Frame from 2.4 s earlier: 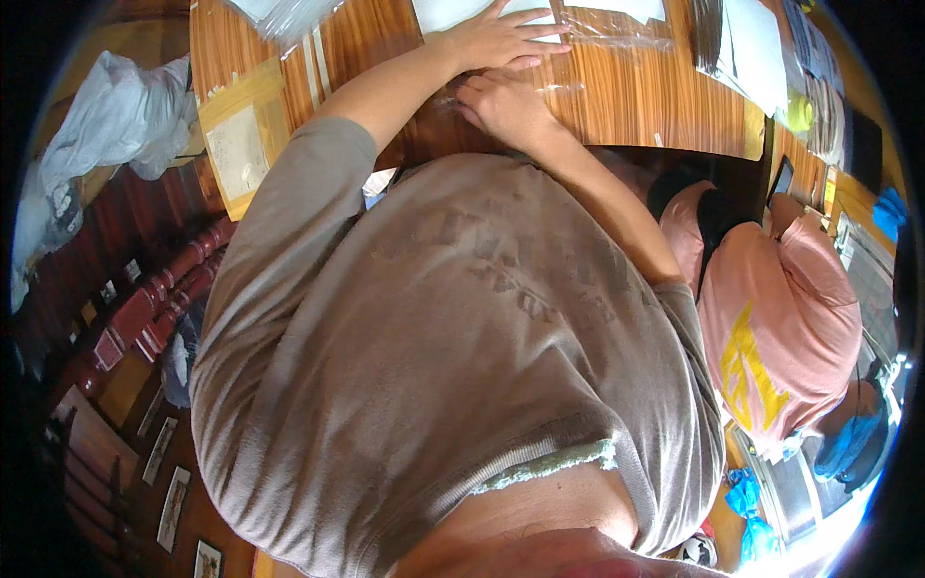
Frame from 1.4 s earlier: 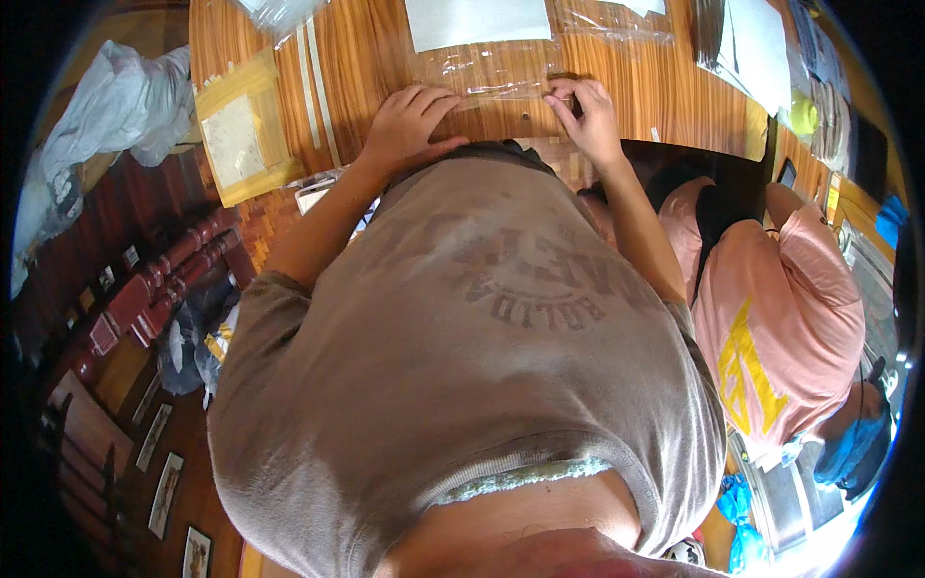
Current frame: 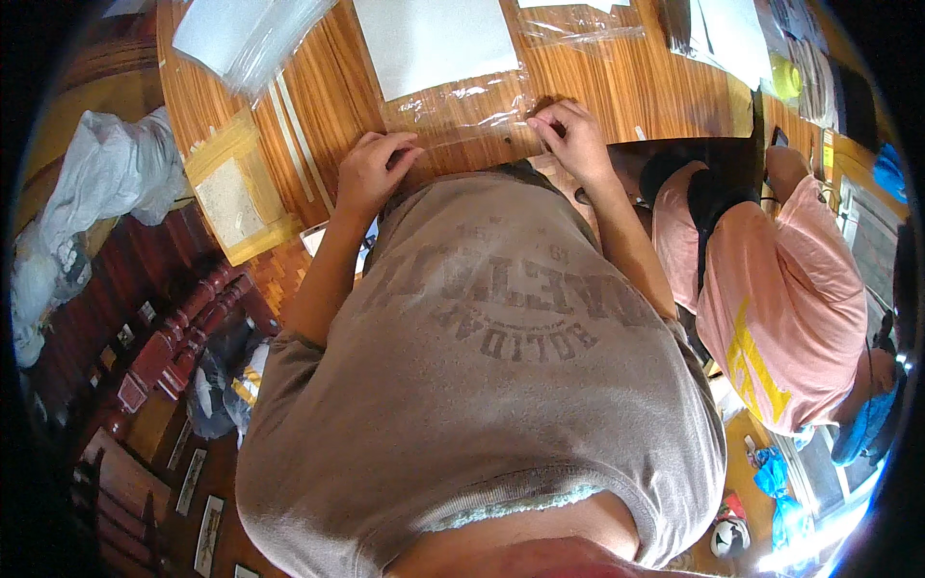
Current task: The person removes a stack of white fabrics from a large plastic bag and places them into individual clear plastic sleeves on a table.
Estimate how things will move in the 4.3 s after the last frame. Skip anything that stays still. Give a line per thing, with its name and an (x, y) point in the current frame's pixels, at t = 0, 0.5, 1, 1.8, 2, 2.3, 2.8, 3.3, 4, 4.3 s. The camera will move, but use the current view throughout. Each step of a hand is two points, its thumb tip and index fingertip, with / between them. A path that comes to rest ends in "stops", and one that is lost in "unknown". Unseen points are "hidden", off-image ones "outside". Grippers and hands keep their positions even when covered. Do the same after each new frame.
clear plastic sleeve with white sheet: (438, 51) (433, 65) (438, 74) (492, 4) outside outside stops
clear plastic sleeve with white sheet: (243, 32) (243, 32) (243, 32) (243, 32) (243, 32) (227, 18) (231, 44) outside (425, 17) (440, 8)
left hand: (420, 151)/(415, 138) (418, 157)/(390, 156) (450, 181)/(468, 140) (324, 104)/(311, 94) (266, 47)/(249, 37) (289, 69)/(285, 57) (238, 105)/(219, 104) (319, 68)/(251, 57) (467, 76)/(472, 46) (468, 66)/(479, 39)
right hand: (531, 122)/(541, 122) (526, 120)/(542, 121) (478, 165)/(472, 115) (548, 1)/(564, 12) outside (473, 6)/outside (287, 10)/outside outside (494, 80)/(489, 54) (495, 96)/(495, 65)

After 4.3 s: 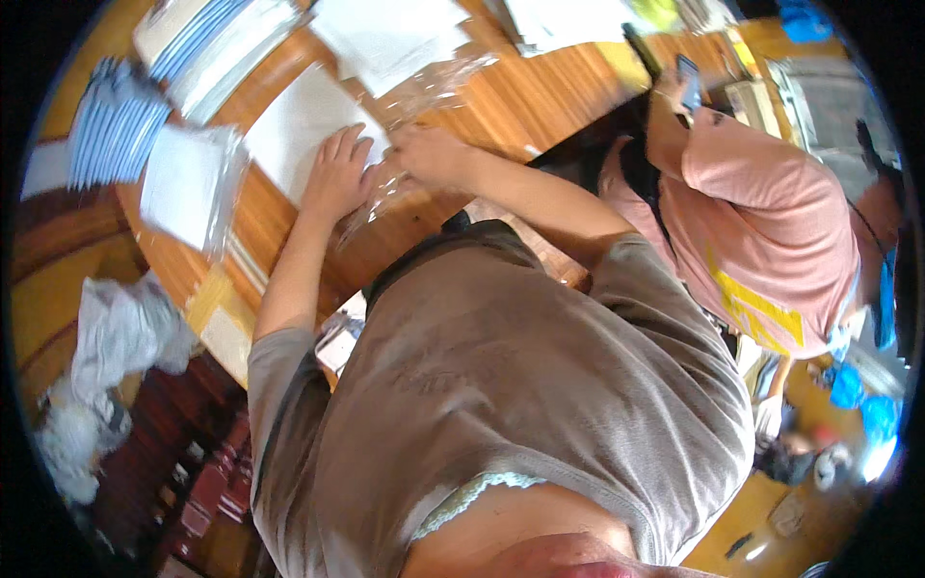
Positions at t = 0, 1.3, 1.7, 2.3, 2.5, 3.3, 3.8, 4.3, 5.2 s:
clear plastic sleeve with white sheet: (318, 137) (321, 133) (306, 145) (302, 152) (300, 153) (289, 162) (298, 168) (314, 190) (323, 199)
left hand: (372, 168)/(372, 140) (383, 166)/(397, 136) (392, 164)/(406, 135) (395, 165)/(410, 134) (396, 166)/(408, 134) (393, 167)/(410, 134) (404, 161)/(417, 133) (395, 237)/(383, 213) (392, 259)/(377, 226)
right hand: (405, 183)/(395, 157) (423, 161)/(424, 157) (447, 187)/(438, 178) (415, 186)/(406, 168) (412, 183)/(405, 164) (388, 204)/(389, 170) (414, 245)/(404, 240) (450, 200)/(445, 191) (423, 238)/(401, 211)

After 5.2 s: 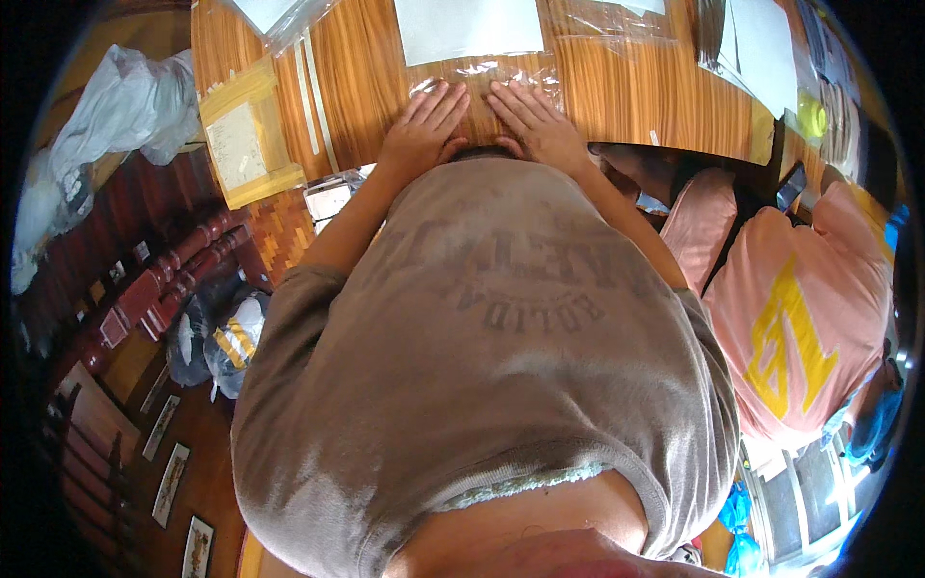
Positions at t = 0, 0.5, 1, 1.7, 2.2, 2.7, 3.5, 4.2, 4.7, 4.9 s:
clear plastic sleeve with white sheet: (468, 35) (478, 13) outside outside stops
clear plastic sleeve with white sheet: (275, 14) (275, 14) outside outside outside outside outside outside outside (460, 8)
left hand: (459, 140)/(467, 100) (429, 77)/(422, 67) outside (434, 55)/(435, 45) (483, 43)/(508, 31) unknown
right hand: (505, 137)/(500, 100) (536, 37)/(557, 48) outside (498, 43)/(523, 19) (519, 84)/(529, 61) (548, 91)/(545, 79) (493, 92)/(502, 77) (455, 103)/(469, 75) (508, 109)/(483, 75) (541, 119)/(529, 88)

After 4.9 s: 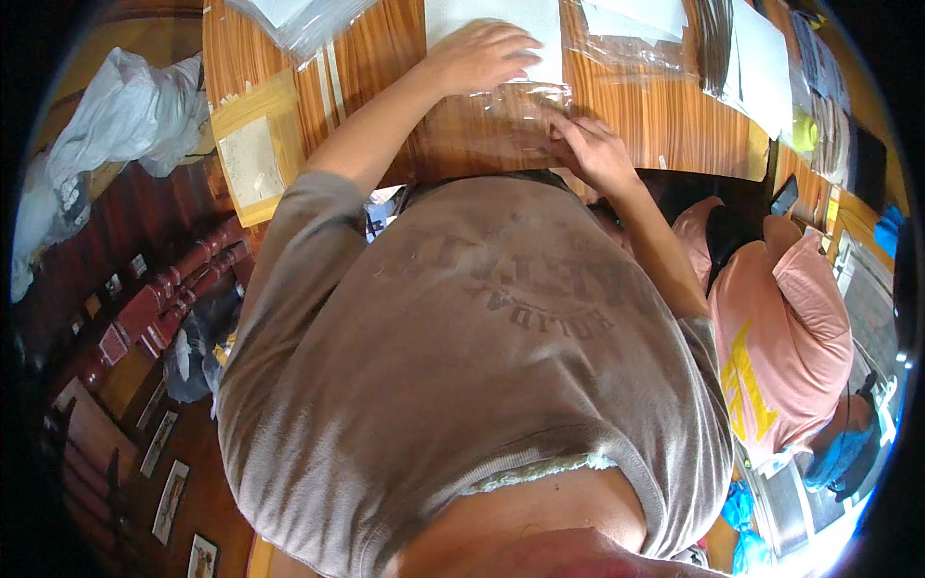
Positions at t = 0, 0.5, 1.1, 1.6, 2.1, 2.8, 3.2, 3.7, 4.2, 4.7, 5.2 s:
clear plastic sleeve with white sheet: (494, 38) (490, 51) (487, 57) (486, 55) (511, 36) outside (635, 31) stops
clear plastic sleeve with white sheet: (296, 14) (296, 14) (296, 14) (296, 14) (296, 14) outside outside (445, 31) (458, 25) stops
left hand: (516, 84)/(541, 62) (454, 145)/(447, 136) (462, 162)/(479, 125) (443, 175)/(463, 142) (447, 158)/(461, 120) outside (430, 40)/(424, 36) (476, 70)/(481, 48) (523, 82)/(543, 72) (522, 79)/(558, 72) (521, 84)/(566, 75)
right hand: (558, 145)/(549, 116) (557, 139)/(565, 136) (527, 159)/(520, 120) (532, 51)/(547, 56) (568, 17)/(569, 27) (599, 31)/(626, 11) (575, 43)/(568, 41) (542, 105)/(536, 81) (564, 100)/(560, 91) (519, 116)/(537, 92) (519, 112)/(528, 94)

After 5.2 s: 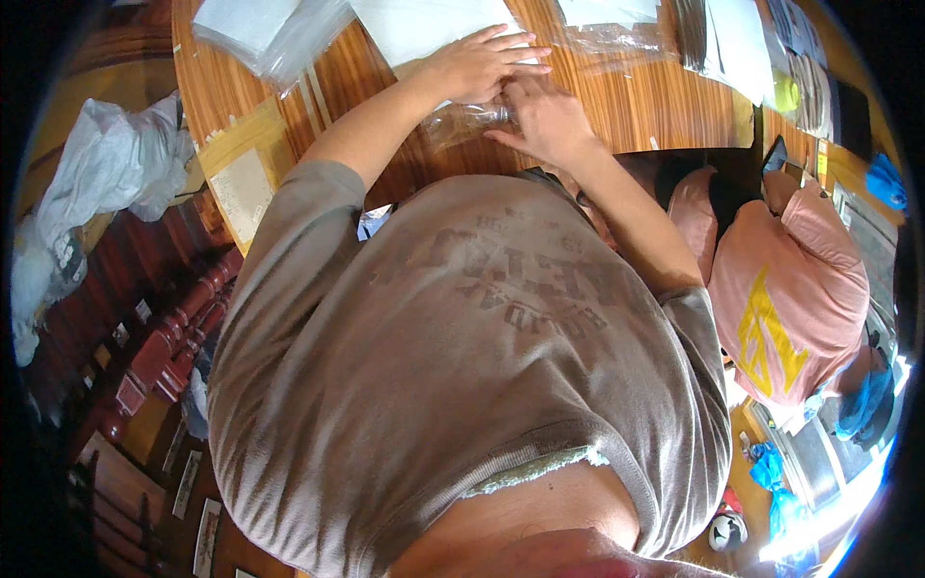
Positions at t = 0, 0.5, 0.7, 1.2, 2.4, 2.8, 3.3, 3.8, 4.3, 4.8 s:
clear plastic sleeve with white sheet: (441, 29) (451, 37) (449, 35) (453, 38) (471, 92) (480, 95) (483, 98) (475, 69) (482, 56) (480, 52)
left hand: (505, 82)/(549, 69) (522, 81)/(553, 70) (521, 80)/(549, 69) (512, 81)/(545, 70) (442, 186)/(441, 170) (444, 171)/(444, 161) (453, 149)/(451, 134) (434, 80)/(445, 53) (478, 86)/(496, 56) (463, 88)/(471, 51)
right hand: (508, 112)/(515, 93) (535, 162)/(525, 151) (546, 166)/(541, 154) (478, 164)/(472, 155) (549, 147)/(544, 138) (563, 128)/(559, 122) (508, 150)/(503, 117) (473, 121)/(472, 114) (505, 183)/(501, 176) (544, 158)/(532, 124)

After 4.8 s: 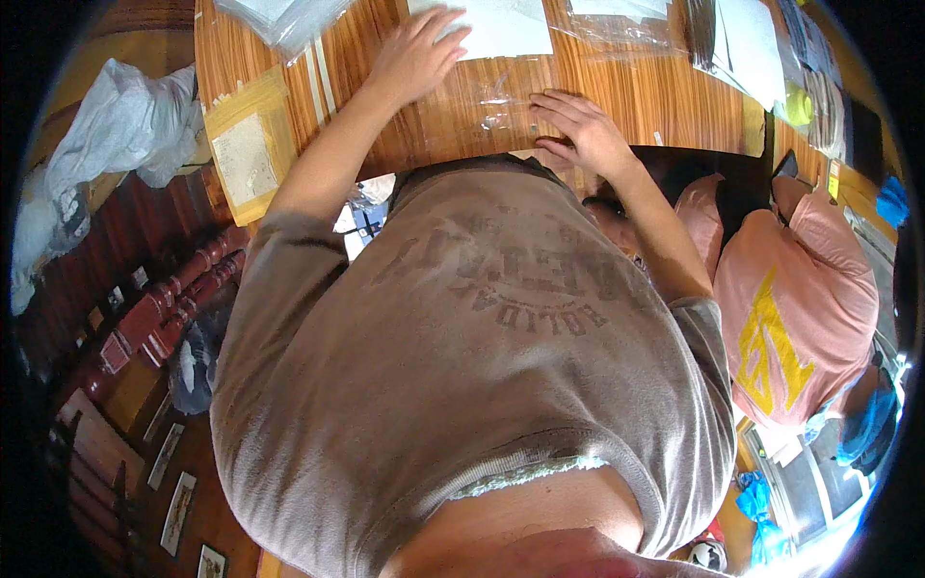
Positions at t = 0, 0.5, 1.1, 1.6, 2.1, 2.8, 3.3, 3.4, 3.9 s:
clear plastic sleeve with white sheet: (481, 32) (489, 56) (498, 67) (499, 66) (497, 63) (494, 3) outside outside outside
left hand: (464, 69)/(474, 33) (436, 158)/(435, 145) (436, 131)/(426, 128) (432, 123)/(421, 123) (472, 165)/(471, 124) (403, 109)/(398, 85) outside outside outside
right hand: (542, 144)/(531, 108) (554, 146)/(548, 133) (554, 119)/(564, 117) (559, 113)/(574, 110) (546, 150)/(543, 119) (559, 35)/(554, 50) (635, 16)/(634, 33) (654, 59)/(640, 68) (617, 180)/(610, 182)

